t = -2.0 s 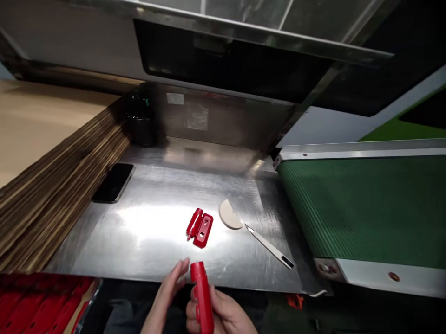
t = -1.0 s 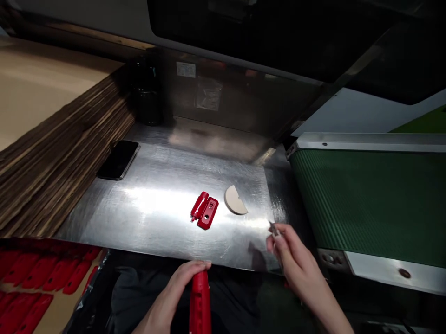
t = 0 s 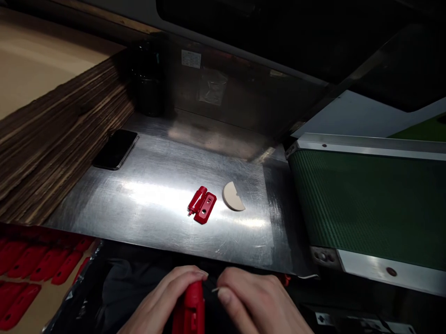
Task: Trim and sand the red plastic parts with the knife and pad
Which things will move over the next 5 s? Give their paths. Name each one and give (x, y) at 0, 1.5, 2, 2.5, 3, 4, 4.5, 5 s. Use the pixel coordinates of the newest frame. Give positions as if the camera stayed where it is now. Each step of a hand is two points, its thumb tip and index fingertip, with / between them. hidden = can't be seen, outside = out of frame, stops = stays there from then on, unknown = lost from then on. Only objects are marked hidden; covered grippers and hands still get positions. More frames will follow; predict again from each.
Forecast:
red plastic hinge part: (192, 308) (190, 319) (191, 320) (192, 326) (191, 329) (191, 296) (193, 294) (192, 305)
white craft knife: hidden (203, 299) (202, 301) (205, 308) (218, 289) (237, 260) (233, 266) (253, 226)
left hand: (191, 296)/(206, 280) outside/(207, 282) outside/(206, 282) outside/(209, 291) outside/(207, 289) (189, 322)/(200, 256) (196, 330)/(200, 256) outside/(196, 257)

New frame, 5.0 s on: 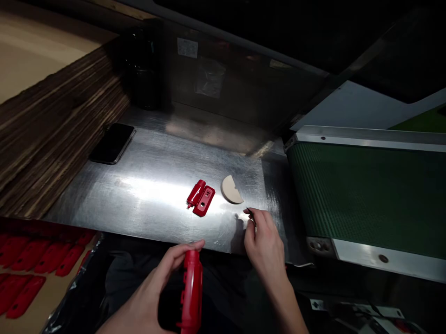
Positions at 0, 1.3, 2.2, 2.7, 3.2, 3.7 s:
red plastic hinge part: (192, 290) (152, 232) (151, 233) (151, 235) (154, 234) (149, 238)
white craft knife: (251, 217) (258, 230) stops
beige half-round sanding pad: (231, 191) (182, 248) (187, 237) (182, 255) (230, 209) (241, 183)
left hand: outside/(195, 246) (167, 244)/(144, 210) (162, 251)/(140, 212) (161, 252)/(141, 212) (154, 248)/(143, 209) (135, 250)/(152, 215)
right hand: (250, 218)/(243, 212) (183, 250)/(179, 246) (184, 251)/(179, 249) (188, 257)/(181, 252) (224, 211)/(224, 217) (244, 194)/(241, 195)

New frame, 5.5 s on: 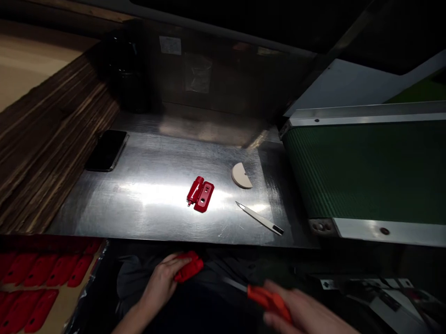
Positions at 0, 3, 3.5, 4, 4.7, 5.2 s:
red plastic hinge part: (201, 194) (201, 191) (201, 223) (189, 255) (199, 294) (201, 299)
white craft knife: (260, 219) (260, 219) (260, 219) (250, 210) (210, 272) (206, 272)
orange-handled tool: (265, 299) (286, 252) stops
right hand: (267, 309)/(258, 288) (197, 218)/(207, 174) (197, 258)/(210, 190) (249, 209)/(245, 208) (218, 271)/(225, 289) (212, 273)/(221, 289)

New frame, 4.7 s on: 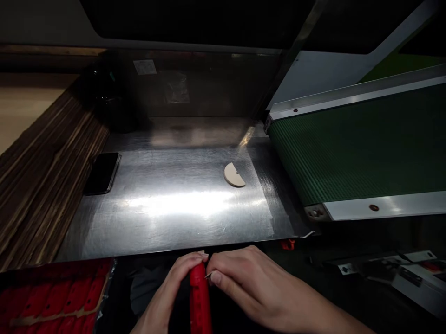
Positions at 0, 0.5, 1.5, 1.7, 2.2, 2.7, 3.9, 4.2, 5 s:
red plastic hinge part: (199, 299) (200, 303) (202, 307) (203, 307) (205, 304) (204, 292) (171, 267) (174, 264) (158, 245)
white craft knife: (209, 276) (205, 276) (278, 264) (278, 263) (253, 264) (232, 264) (230, 200) (241, 205) (241, 205)
beige half-round sanding pad: (233, 176) (233, 176) (233, 176) (233, 176) (233, 176) (233, 176) (233, 176) (228, 171) (191, 243)
left hand: (192, 271)/(204, 260) (205, 333)/(204, 260) (200, 322)/(211, 264) (199, 320)/(211, 262) (195, 321)/(210, 262) (194, 309)/(207, 254) (142, 290)/(173, 232) (159, 294)/(169, 231) (176, 254)/(145, 232)
right hand: (210, 273)/(221, 290) (206, 277)/(218, 290) (210, 283)/(224, 299) (212, 282)/(227, 296) (217, 280)/(231, 300) (212, 276)/(214, 269) (231, 195)/(229, 193) (227, 176)/(233, 171) (192, 252)/(189, 242)

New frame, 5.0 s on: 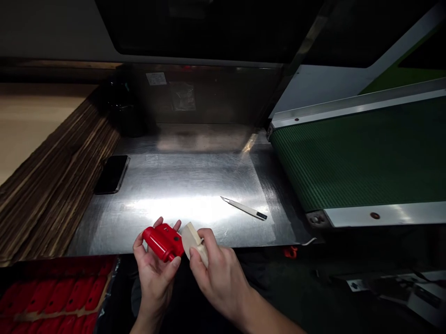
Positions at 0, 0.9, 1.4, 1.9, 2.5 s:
red plastic hinge part: (163, 242) (162, 243) (153, 245) (154, 242) (152, 238)
beige half-round sanding pad: (194, 243) (187, 236) (173, 244) (172, 238) (196, 218)
left hand: (179, 251)/(151, 230) (175, 250)/(149, 232) (166, 249)/(143, 231) (155, 247)/(146, 229) (137, 246)/(151, 218)
right hand: (194, 251)/(192, 242) (189, 249)/(187, 241) (180, 247)/(179, 238) (182, 244)/(180, 237) (202, 220)/(202, 214)

